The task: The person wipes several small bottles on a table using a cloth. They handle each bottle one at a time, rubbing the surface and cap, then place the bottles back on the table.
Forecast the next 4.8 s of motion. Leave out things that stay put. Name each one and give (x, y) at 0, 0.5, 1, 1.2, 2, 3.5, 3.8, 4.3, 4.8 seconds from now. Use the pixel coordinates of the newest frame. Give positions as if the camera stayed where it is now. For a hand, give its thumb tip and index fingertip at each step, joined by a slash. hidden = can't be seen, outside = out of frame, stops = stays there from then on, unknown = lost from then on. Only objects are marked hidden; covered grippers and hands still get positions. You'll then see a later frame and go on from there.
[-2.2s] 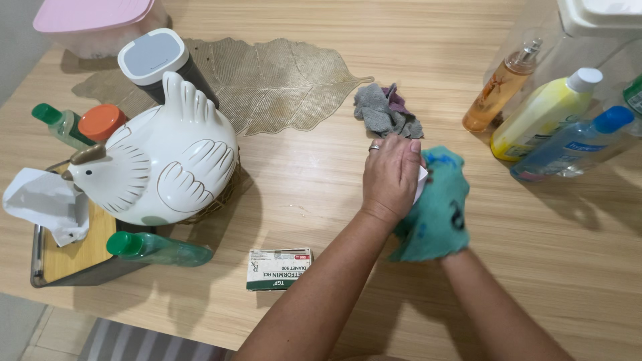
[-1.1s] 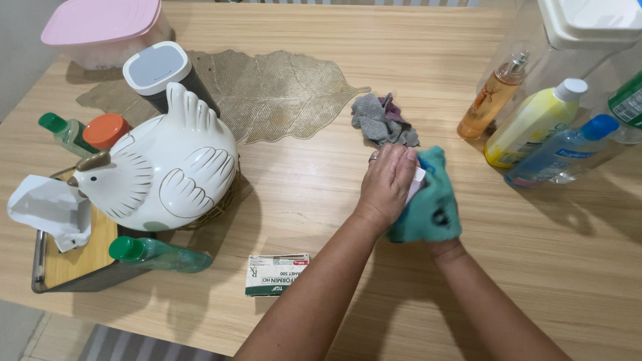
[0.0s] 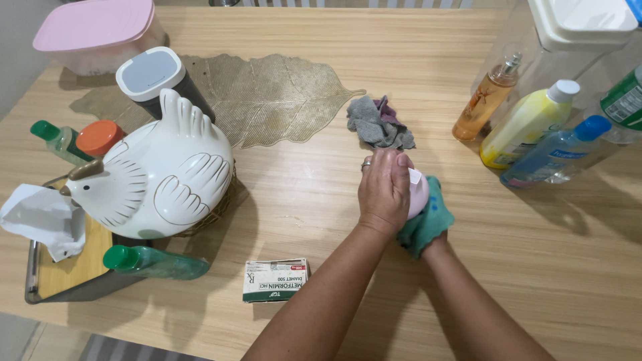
clear bottle with pink dome cap: (416, 195) (422, 185) (422, 172) (421, 183) (422, 172) (422, 181) (422, 180) (422, 180) (428, 190)
teal patterned cloth: (428, 221) (441, 193) (436, 214) (440, 199) (440, 197) (425, 211) (420, 214) (419, 213) (426, 218)
left hand: (402, 155)/(408, 166) (413, 164)/(415, 149) (434, 175)/(421, 160) (439, 179)/(420, 161) (443, 179)/(417, 162) (442, 189)/(413, 165) (438, 189)/(413, 170) (433, 190)/(413, 168) (440, 195)/(416, 165)
right hand: (417, 180)/(403, 169) (418, 182)/(422, 162) (403, 204)/(403, 184) (417, 187)/(420, 169) (419, 181)/(427, 158) (441, 194)/(443, 162) (441, 197)/(442, 168) (447, 193)/(443, 167) (432, 217)/(454, 182)

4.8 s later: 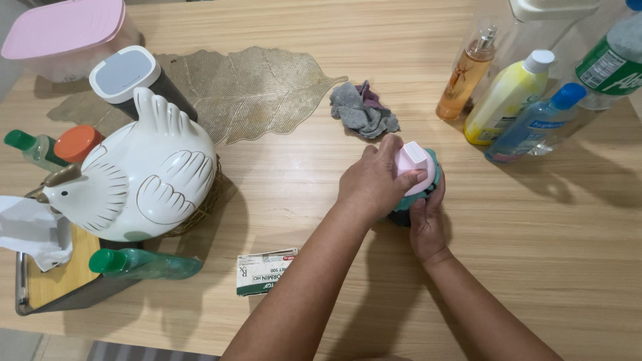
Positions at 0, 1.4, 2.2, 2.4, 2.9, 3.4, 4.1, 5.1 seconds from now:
clear bottle with pink dome cap: (413, 170) (415, 162) (419, 165) (419, 185) (418, 171) (476, 190) (488, 178) (514, 180)
teal patterned cloth: (413, 199) (427, 177) (431, 186) (430, 199) (432, 194) (480, 220) (524, 223) (537, 208)
left hand: (426, 175)/(400, 147) (438, 169)/(400, 147) (455, 178)/(409, 148) (449, 175)/(406, 149) (447, 161)/(416, 140) (517, 148)/(495, 139) (485, 132)/(481, 129) (579, 143)/(555, 123)
right hand: (419, 197)/(439, 161) (380, 187)/(441, 143) (381, 195)/(448, 155) (383, 202)/(438, 161) (398, 202)/(443, 161) (525, 180)/(493, 160) (548, 171)/(509, 165) (543, 156)/(495, 160)

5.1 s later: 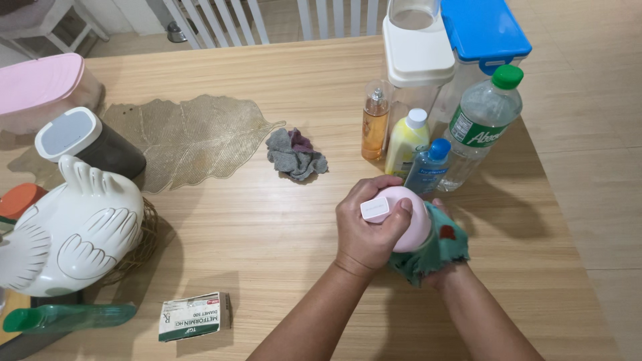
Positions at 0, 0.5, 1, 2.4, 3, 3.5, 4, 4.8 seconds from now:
clear bottle with pink dome cap: (409, 223) (385, 186) (375, 156) (379, 168) stops
teal patterned cloth: (435, 247) (399, 254) (401, 242) (272, 287) (99, 331) (89, 325) (214, 267) (333, 237)
large green rubbing alcohol bottle: (72, 317) (72, 317) (72, 317) (72, 317) (72, 317) (49, 321) (225, 265) (300, 251)
left hand: (410, 204)/(401, 183) (386, 160)/(373, 150) (389, 141)/(349, 121) (218, 255)/(197, 236) (48, 313)/outside (25, 316)/(2, 315) (196, 251)/(188, 245) (270, 239)/(263, 218)
right hand: (436, 199)/(401, 202) (409, 214)/(390, 221) (410, 209)/(384, 213) (273, 239)/(253, 253) (116, 285)/(91, 295) (111, 278)/(80, 281) (236, 247)/(212, 238) (320, 243)/(328, 226)

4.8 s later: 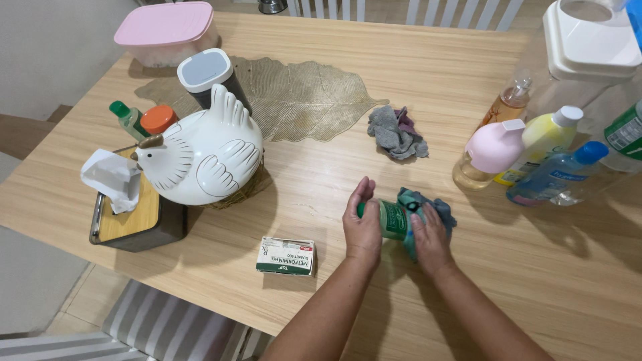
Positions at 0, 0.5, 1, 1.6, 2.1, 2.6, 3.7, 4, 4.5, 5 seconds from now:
teal patterned cloth: (426, 215) (420, 222) (417, 200) (422, 211) (431, 213) (429, 196) (439, 221) (438, 228) (439, 227) (443, 219)
large green rubbing alcohol bottle: (392, 220) (404, 216) (397, 196) (404, 197) (409, 191) (418, 193) (429, 200) stops
left hand: (375, 200)/(369, 178) (394, 193)/(386, 169) (406, 188)/(398, 163) (419, 188)/(407, 159) (427, 183)/(413, 155) (449, 190)/(414, 162) (460, 204)/(417, 196) (459, 202)/(420, 207) (456, 201)/(414, 214) (458, 195)/(417, 212)
right hand: (414, 217)/(420, 204) (427, 212)/(416, 202) (414, 208)/(408, 190) (428, 202)/(414, 195) (402, 234)/(416, 200) (422, 199)/(412, 194) (412, 212)/(415, 203) (419, 218)/(420, 210) stops

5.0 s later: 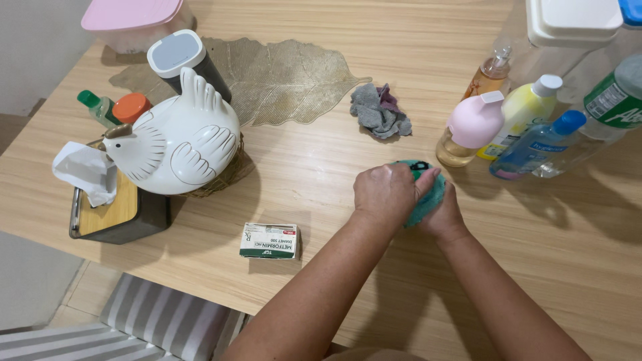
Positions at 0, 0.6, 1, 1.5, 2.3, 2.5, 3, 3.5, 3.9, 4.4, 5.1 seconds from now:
teal patterned cloth: (426, 197) (422, 206) (418, 196) (412, 197) (413, 206) (413, 206) (398, 185) (403, 214) (409, 191) (401, 210) (412, 190)
large green rubbing alcohol bottle: (414, 174) (415, 177) (412, 169) (405, 162) (374, 173) (376, 174) (377, 156) (369, 166) (367, 157) (379, 159) (378, 155)
left hand: (439, 171)/(399, 190) (437, 186)/(395, 169) (431, 173)/(394, 169) (425, 161)/(390, 168) (354, 129)/(354, 144) (357, 124)/(358, 147) (380, 114)/(372, 145) (338, 101)/(349, 127) (317, 104)/(335, 124) (329, 102)/(337, 130) (354, 107)/(349, 133)
right hand: (400, 195)/(406, 187) (421, 181)/(409, 182) (395, 192)/(401, 181) (390, 191)/(394, 177) (424, 175)/(412, 176) (417, 173)/(410, 169) (376, 192)/(380, 170) (415, 167)/(403, 165) (440, 154)/(398, 149) (423, 167)/(403, 167) (404, 186)/(406, 163)

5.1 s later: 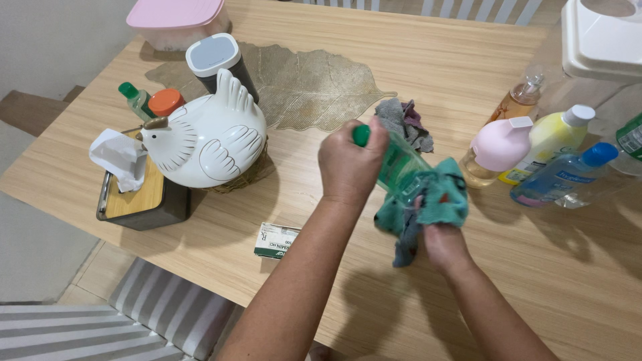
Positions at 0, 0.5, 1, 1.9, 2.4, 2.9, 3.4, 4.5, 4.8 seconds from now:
teal patterned cloth: (427, 205) (421, 196) (462, 181) (440, 183) (446, 169) (448, 161) (424, 170) (391, 196) (376, 178)
large green rubbing alcohol bottle: (399, 167) (403, 159) (419, 195) (415, 175) (419, 175) (424, 197) (385, 178) (371, 185) (358, 175)
left hand: (382, 120)/(373, 144) (432, 139)/(402, 166) (427, 165)/(418, 148) (417, 194)/(413, 155) (431, 191)/(419, 155) (432, 209)/(425, 173) (393, 192)/(369, 159) (365, 179)/(353, 170) (364, 181)/(352, 167)
right hand: (420, 200)/(423, 178) (383, 195)/(406, 154) (450, 159)/(444, 154) (431, 179)/(425, 166) (429, 176)/(425, 157) (445, 134)/(433, 138) (419, 173)/(413, 153) (375, 220)/(392, 175) (361, 207)/(375, 157)

